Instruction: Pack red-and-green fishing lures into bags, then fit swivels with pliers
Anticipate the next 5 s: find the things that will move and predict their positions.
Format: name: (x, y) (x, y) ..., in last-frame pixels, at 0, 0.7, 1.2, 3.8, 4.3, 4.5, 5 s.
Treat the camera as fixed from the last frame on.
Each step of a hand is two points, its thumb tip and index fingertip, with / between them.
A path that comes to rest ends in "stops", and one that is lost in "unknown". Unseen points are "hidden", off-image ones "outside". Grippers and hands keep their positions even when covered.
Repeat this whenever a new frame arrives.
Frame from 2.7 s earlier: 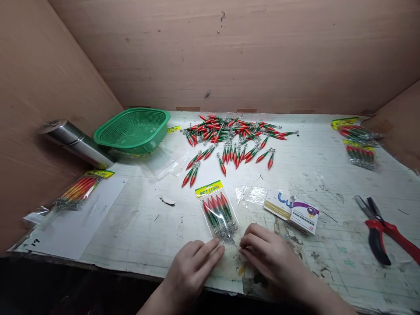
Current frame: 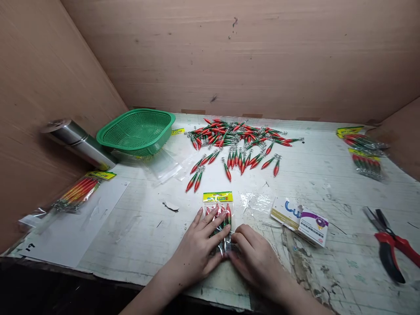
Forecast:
filled clear lure bag with yellow header: (219, 224) (220, 228) (228, 230) (375, 160) (392, 159) (400, 168) (400, 168)
folded white and purple card holder: (301, 220) (301, 220) (301, 220) (301, 220) (301, 220) (301, 220) (253, 234)
left hand: (220, 248)/(233, 228) (210, 271)/(220, 275) (214, 265)/(219, 276) unknown
right hand: (232, 244)/(231, 249) (247, 281)/(232, 278) (256, 271)/(249, 275) (353, 161)/(363, 155) (373, 161)/(382, 155) (331, 174)/(332, 176) (270, 173)/(274, 171)

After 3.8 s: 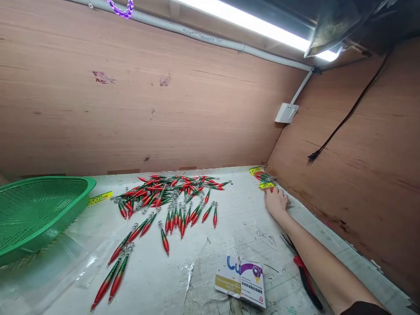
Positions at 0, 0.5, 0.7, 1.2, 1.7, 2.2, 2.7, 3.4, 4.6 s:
filled clear lure bag with yellow header: (272, 192) (278, 190) (284, 196) stops
folded white and purple card holder: (241, 280) (241, 280) (241, 280) outside outside outside outside outside outside
red-and-green fishing lure: (215, 216) (215, 216) (215, 216) (214, 216) (205, 266) outside stops
red-and-green fishing lure: (119, 278) (119, 278) (119, 278) (119, 278) (119, 278) (119, 278) (139, 259) outside outside
red-and-green fishing lure: (207, 213) (207, 213) (207, 213) (207, 213) (207, 213) (207, 213) (207, 213) (207, 213) (199, 272)
right hand: (263, 195)/(266, 189) (271, 193)/(274, 187) (253, 212)/(254, 213) (210, 227)/(214, 222) (213, 258)/(216, 264) (156, 297)/(162, 298) (138, 262)/(137, 271) (181, 306)/outside (217, 258)/(212, 263)

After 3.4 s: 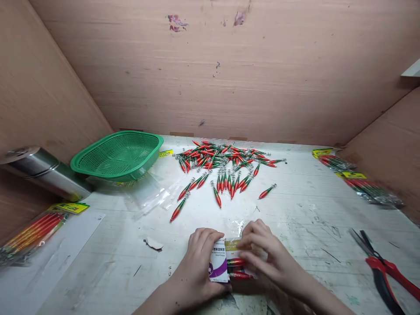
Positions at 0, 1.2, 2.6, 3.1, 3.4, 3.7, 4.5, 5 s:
folded white and purple card holder: (227, 261) (227, 254) (221, 251) (221, 249) (222, 251) (225, 251) (222, 255) (222, 251)
red-and-green fishing lure: (266, 192) (264, 229) (226, 245) (231, 253) stops
red-and-green fishing lure: (247, 184) (247, 184) (247, 184) (245, 183) (251, 186) (257, 213) (230, 241) (230, 245)
left hand: (232, 288)/(227, 241) (226, 276)/(222, 232) (222, 277)/(220, 229) (224, 276)/(221, 229) (223, 278)/(220, 229) (226, 274)/(222, 230) (234, 279)/(224, 231) (229, 275)/(221, 230)
right hand: (241, 247)/(239, 253) (285, 224)/(278, 227) (236, 242)/(230, 246) (235, 200)/(234, 203) (241, 187)/(242, 185) (270, 208)/(266, 209) (243, 241)/(237, 245) (236, 187)/(235, 181)

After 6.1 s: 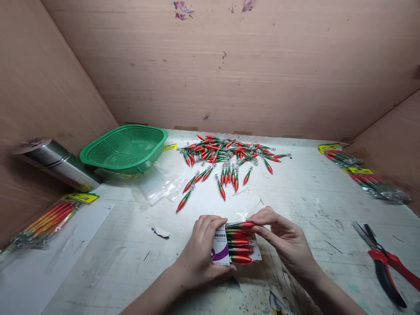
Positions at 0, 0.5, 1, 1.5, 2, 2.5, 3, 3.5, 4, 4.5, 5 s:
folded white and purple card holder: (228, 244) (228, 240) (227, 240) (227, 243) (226, 242) (227, 242) (225, 240) stops
red-and-green fishing lure: (241, 226) (239, 226) (239, 223) (236, 225) (235, 224) (240, 222) (240, 221) (236, 224) (243, 225) (246, 228) (248, 233)
left hand: (238, 268)/(230, 222) (236, 264)/(226, 218) (234, 261)/(228, 218) (233, 261)/(230, 219) (230, 261)/(227, 220) (228, 259)/(227, 220) (228, 256)/(225, 228) (224, 255)/(230, 233) (223, 252)/(224, 226) (224, 253)/(232, 232) (228, 255)/(233, 237)
right hand: (254, 226)/(253, 225) (251, 225)/(253, 227) (254, 221)/(252, 227) (246, 224)/(241, 226) (246, 221)/(243, 224) (249, 219)/(247, 222) (244, 222)/(242, 224) (240, 226)/(241, 230) (252, 227)/(252, 230) (252, 233)/(252, 235) (256, 241)/(256, 243)

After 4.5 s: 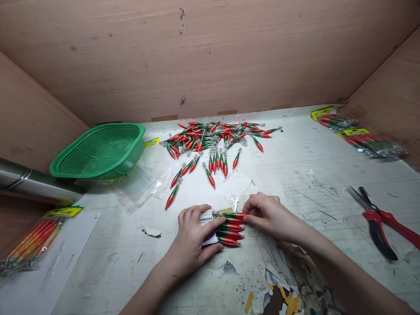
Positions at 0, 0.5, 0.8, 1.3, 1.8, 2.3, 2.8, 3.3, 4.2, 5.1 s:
folded white and purple card holder: (215, 227) (215, 227) (215, 226) (216, 227) (216, 226) (215, 228) (216, 234) (219, 231) (220, 234) (242, 225)
red-and-green fishing lure: (226, 242) (226, 242) (226, 242) (226, 242) (226, 242) (226, 242) (226, 242) (226, 242) (226, 242) (264, 225)
red-and-green fishing lure: (228, 235) (228, 235) (228, 235) (228, 235) (228, 235) (228, 235) (228, 235) (228, 235) (228, 235) (259, 217)
red-and-green fishing lure: (230, 228) (230, 228) (230, 228) (230, 228) (230, 228) (230, 228) (230, 228) (230, 228) (230, 228) (253, 214)
red-and-green fishing lure: (230, 222) (230, 222) (230, 222) (230, 222) (230, 222) (230, 222) (230, 222) (230, 222) (230, 222) (247, 209)
red-and-green fishing lure: (234, 216) (236, 221) (237, 221) (240, 222) (242, 204) (242, 196) (242, 196) (239, 214) (228, 223) (238, 214)
left hand: (218, 241)/(224, 220) (222, 243)/(226, 224) (222, 243)/(226, 224) (221, 242)/(226, 223) (221, 242)/(226, 224) (218, 241)/(218, 206) (222, 253)/(218, 205) (219, 254)/(214, 215) (221, 257)/(218, 219) (122, 182)/(111, 183)
right hand: (245, 217)/(244, 219) (249, 223)/(249, 226) (251, 226)/(248, 228) (253, 224)/(250, 227) (252, 207)/(250, 212) (240, 232)/(238, 218) (232, 231)/(223, 221) (249, 209)/(248, 215) (225, 217)/(222, 215) (249, 240)/(243, 227)

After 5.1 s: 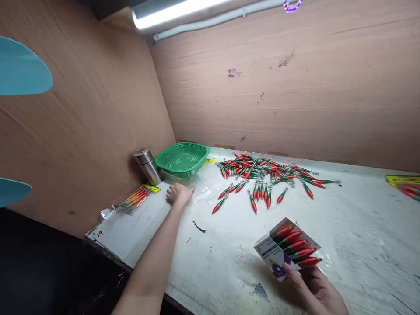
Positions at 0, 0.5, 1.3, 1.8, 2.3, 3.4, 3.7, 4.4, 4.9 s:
folded white and purple card holder: (282, 251) (277, 257) (272, 266) (279, 255) (275, 252) (295, 262) (303, 266) (301, 273) (305, 267)
red-and-green fishing lure: (306, 262) (302, 269) (293, 264) (301, 256) (287, 246) (287, 235) (288, 237) hidden hidden
red-and-green fishing lure: (301, 254) (296, 260) (284, 257) (293, 249) (279, 242) (281, 240) (283, 243) hidden hidden
red-and-green fishing lure: (295, 246) (288, 253) (270, 251) (278, 242) (270, 243) (274, 247) (276, 249) hidden hidden
red-and-green fishing lure: (289, 239) (282, 245) (263, 246) (271, 237) (264, 241) (270, 251) (273, 254) hidden hidden
red-and-green fishing lure: (282, 234) (278, 241) (262, 242) (271, 231) (263, 233) (274, 246) (276, 250) hidden hidden
clear bag with yellow BCT LURE header: hidden (178, 184) (193, 194) (243, 192) (245, 203) (254, 211) (251, 226) (252, 250) (253, 250)
clear bag with yellow BCT LURE header: hidden hidden (175, 184) (199, 196) stops
left hand: (189, 181)/(182, 179) (182, 187)/(177, 186) (190, 188)/(187, 192) (263, 203)/(265, 207) (264, 214)/(270, 215) (275, 228)/(281, 225) (301, 302)/(304, 302) (277, 251)/(282, 258) (273, 246)/(279, 253)
right hand: (289, 263)/(282, 257) (286, 270)/(274, 257) (288, 274)/(276, 257) (295, 262)/(287, 247) (288, 259)/(283, 240) (304, 243)/(303, 239) (304, 241)/(300, 250) (292, 242)/(297, 256) (292, 236)/(297, 248)

